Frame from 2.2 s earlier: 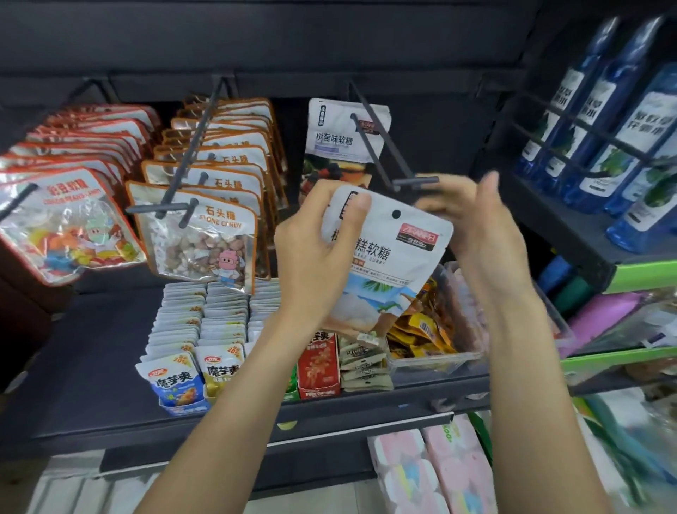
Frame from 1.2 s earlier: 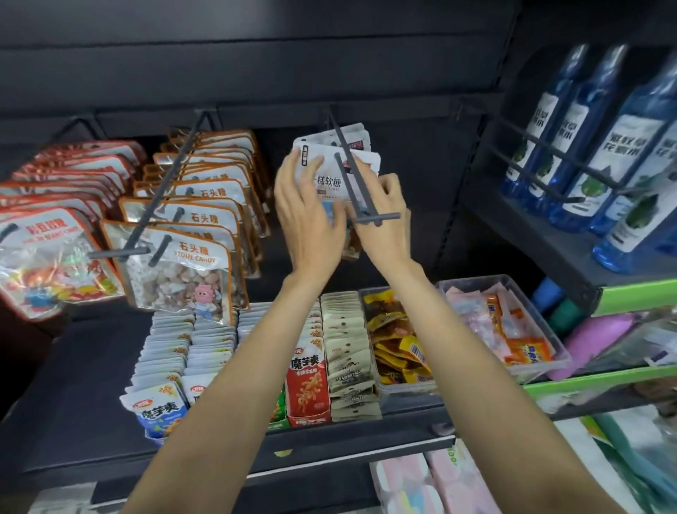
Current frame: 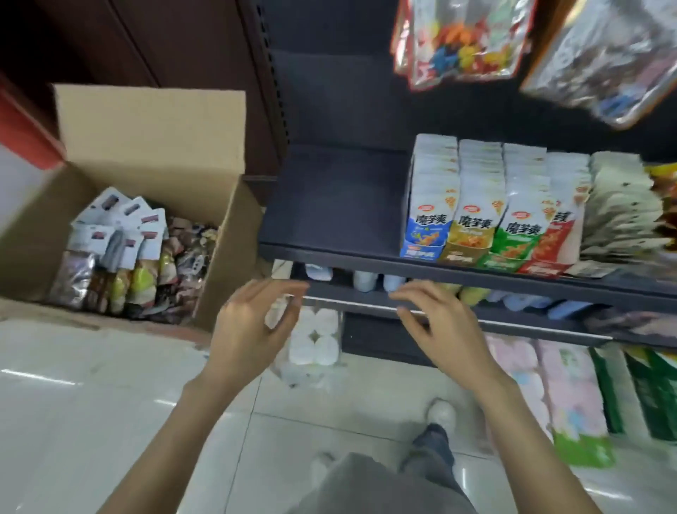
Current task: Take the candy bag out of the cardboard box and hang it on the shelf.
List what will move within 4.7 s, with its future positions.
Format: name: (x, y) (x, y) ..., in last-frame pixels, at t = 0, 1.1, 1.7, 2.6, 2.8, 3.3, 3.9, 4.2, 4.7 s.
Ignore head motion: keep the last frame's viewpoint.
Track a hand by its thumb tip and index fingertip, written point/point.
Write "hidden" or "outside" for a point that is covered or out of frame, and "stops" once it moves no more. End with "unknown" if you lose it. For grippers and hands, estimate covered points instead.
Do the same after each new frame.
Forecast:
white and green star gummy bag: hidden (140, 228) (132, 232) (103, 178) (71, 144) (6, 128) (360, 381) outside outside
white and green star gummy bag: hidden hidden hidden hidden hidden hidden (409, 388) (634, 430) hidden
white and green star gummy bag: hidden (125, 266) (122, 270) (98, 211) (94, 190) (92, 194) (307, 472) outside outside
white and green star gummy bag: hidden (96, 255) (90, 256) (9, 230) (19, 194) (47, 179) (258, 317) (438, 366) outside
left hand: (295, 299)/(303, 287) (85, 254)/(86, 213) (99, 247)/(108, 226) (14, 208)/(31, 207) (16, 163)/(26, 165) (32, 133)/(63, 138) (277, 252)/(273, 248) (476, 317)/(464, 291) outside
right hand: (400, 307)/(390, 296) (132, 241)/(161, 206) (124, 248)/(151, 227) (121, 204)/(128, 194) (119, 186)/(103, 175) (92, 180)/(107, 179) (435, 426)/(445, 423) outside outside

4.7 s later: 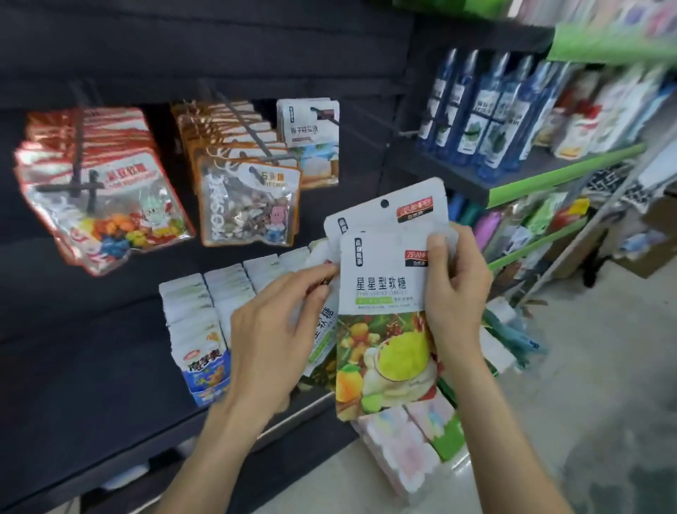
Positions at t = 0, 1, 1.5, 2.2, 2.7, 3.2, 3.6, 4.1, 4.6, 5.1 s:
white and green star gummy bag: (389, 217) (384, 154) (356, 145) (377, 149) (377, 149) (377, 149) (377, 149) (377, 149) hidden hidden
white and green star gummy bag: hidden hidden hidden hidden (441, 171) (471, 139) (438, 150) (389, 156) (371, 137) (371, 137)
white and green star gummy bag: (385, 321) (393, 222) (362, 200) (449, 212) (420, 248) (369, 261) (376, 262) (374, 260) (375, 244) (404, 239)
white and green star gummy bag: (323, 334) (355, 226) (343, 260) (364, 259) (383, 273) (337, 289) (343, 287) (341, 287) (340, 275) (373, 273)
left hand: (322, 287)/(333, 263) (345, 208)/(348, 190) (311, 243)/(313, 229) (333, 237)/(338, 234) (392, 238)/(380, 232) (343, 245)/(324, 244) (353, 243)/(327, 248) (348, 246)/(327, 248) (346, 232)/(327, 234) (374, 238)/(366, 234)
right hand: (435, 234)/(425, 238) (407, 174)/(409, 163) (380, 161)/(385, 162) (459, 169)/(469, 168) (408, 197)/(427, 191) (420, 141)/(427, 135) (397, 132)/(399, 127) (368, 130)/(372, 130) (384, 156)/(385, 155) (397, 223)/(408, 200)

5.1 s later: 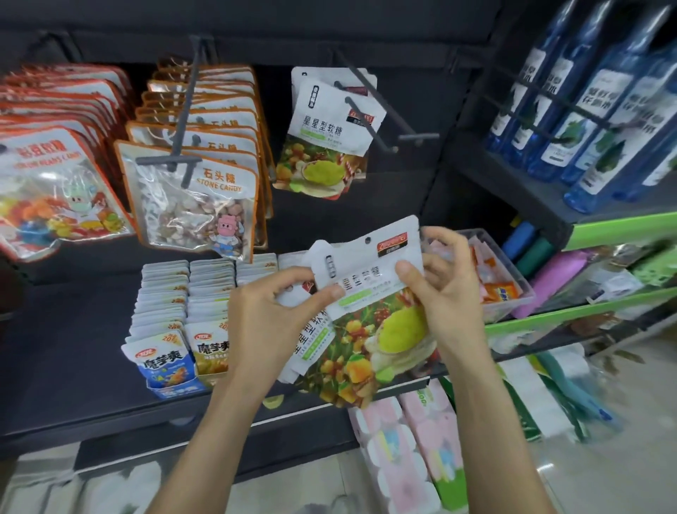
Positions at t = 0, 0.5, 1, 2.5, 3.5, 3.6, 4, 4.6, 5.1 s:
white and green star gummy bag: (373, 305) (409, 205) (373, 183) (336, 135) (336, 135) (336, 135) (336, 135) (336, 135) hidden
white and green star gummy bag: (315, 344) (337, 325) (337, 307) (404, 296) (400, 242) (395, 239) (399, 220) (353, 141) (344, 137)
white and green star gummy bag: hidden hidden hidden (352, 300) (311, 282) (309, 284) (303, 288) (294, 290) (328, 271)
white and green star gummy bag: hidden hidden hidden (333, 292) (256, 236) (255, 235) (251, 239) (236, 242) (265, 225)
left hand: (342, 287)/(332, 278) (334, 280)/(328, 274) (332, 268)/(328, 263) (350, 272)/(326, 217) (285, 249)/(277, 235) (284, 250)/(276, 236) (281, 254)/(273, 241) (268, 260)/(261, 249) (293, 244)/(288, 233)
right hand: (398, 262)/(421, 234) (442, 163)/(429, 133) (376, 169)/(390, 129) (420, 264)/(408, 252) (420, 207)/(418, 168) (418, 205)/(413, 167) (428, 191)/(426, 152) (375, 125)/(373, 105) (378, 213)/(376, 196)

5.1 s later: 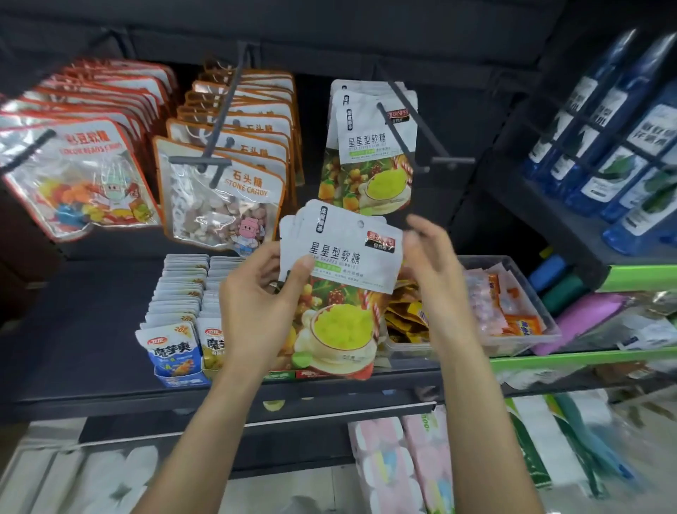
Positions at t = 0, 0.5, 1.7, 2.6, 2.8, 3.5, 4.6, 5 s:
white and green star gummy bag: (344, 288) (408, 305) (385, 238) (379, 147) (379, 147) (379, 147) (379, 147) hidden
white and green star gummy bag: (287, 233) (295, 257) (287, 265) (277, 244) (285, 248) (396, 247) (394, 150) (399, 136)
white and green star gummy bag: hidden (328, 307) (315, 346) (322, 309) (338, 311) (458, 272) (414, 208) (427, 209)
left hand: (312, 255)/(308, 243) (322, 263)/(321, 246) (302, 286)/(324, 260) (296, 264)/(311, 250) (311, 261)/(320, 249) (401, 215)/(405, 183) (359, 158)/(357, 128) (359, 157)/(355, 124)
right hand: (401, 233)/(401, 215) (419, 268)/(444, 240) (407, 214)/(432, 183) (368, 194)/(388, 162) (398, 245)/(384, 239) (489, 225)/(509, 201) (438, 170)/(433, 162) (450, 177)/(447, 169)

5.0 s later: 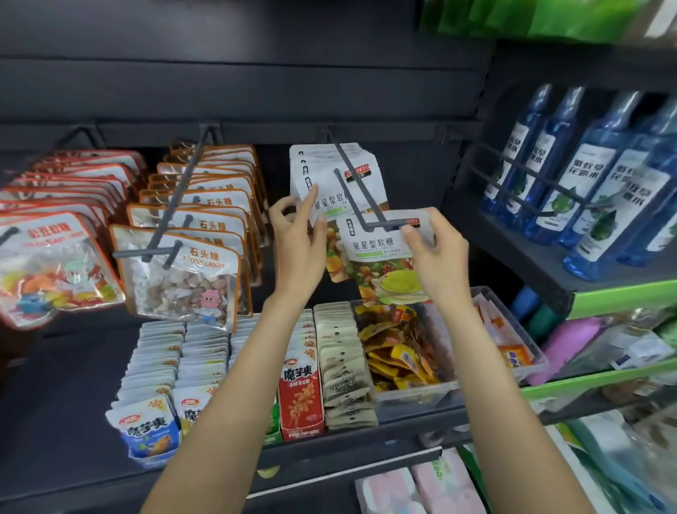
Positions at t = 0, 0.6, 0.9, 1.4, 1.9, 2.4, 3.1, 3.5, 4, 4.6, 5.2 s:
white and green star gummy bag: (389, 256) (357, 290) (349, 291) (348, 291) (350, 286) (341, 230) (336, 211) stops
left hand: (319, 215)/(312, 186) (331, 256)/(315, 222) (315, 249)/(322, 212) (340, 255)/(321, 207) (343, 253)/(325, 208) (327, 219)/(308, 178) (335, 258)/(319, 220) (164, 473)/(179, 444) outside outside outside
right hand: (405, 225)/(401, 218) (393, 253)/(420, 229) (384, 259)/(392, 233) (384, 262)/(396, 234) (389, 262)/(399, 233) (341, 259)/(361, 219) (356, 288)/(357, 261) (229, 451)/(227, 432) outside outside outside

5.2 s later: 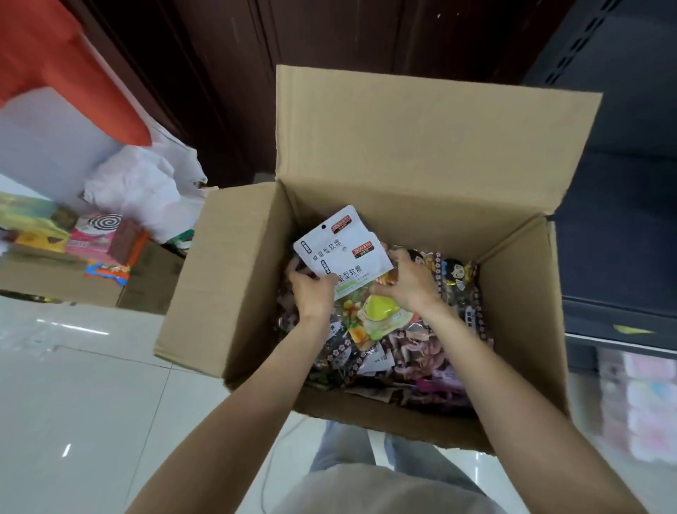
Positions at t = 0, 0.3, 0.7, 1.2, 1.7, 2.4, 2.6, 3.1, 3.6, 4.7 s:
white and green star gummy bag: (330, 240) (383, 237) (390, 245) (350, 205) outside outside hidden outside outside outside
white and green star gummy bag: (368, 288) (392, 299) (402, 304) (618, 312) outside outside outside outside outside outside
left hand: (333, 279)/(302, 259) (375, 280)/(358, 234) (372, 279)/(364, 240) (319, 211)/(335, 205) outside outside unknown
right hand: (369, 287)/(387, 254) (384, 288)/(413, 263) (397, 294)/(425, 272) (633, 317)/outside outside outside unknown

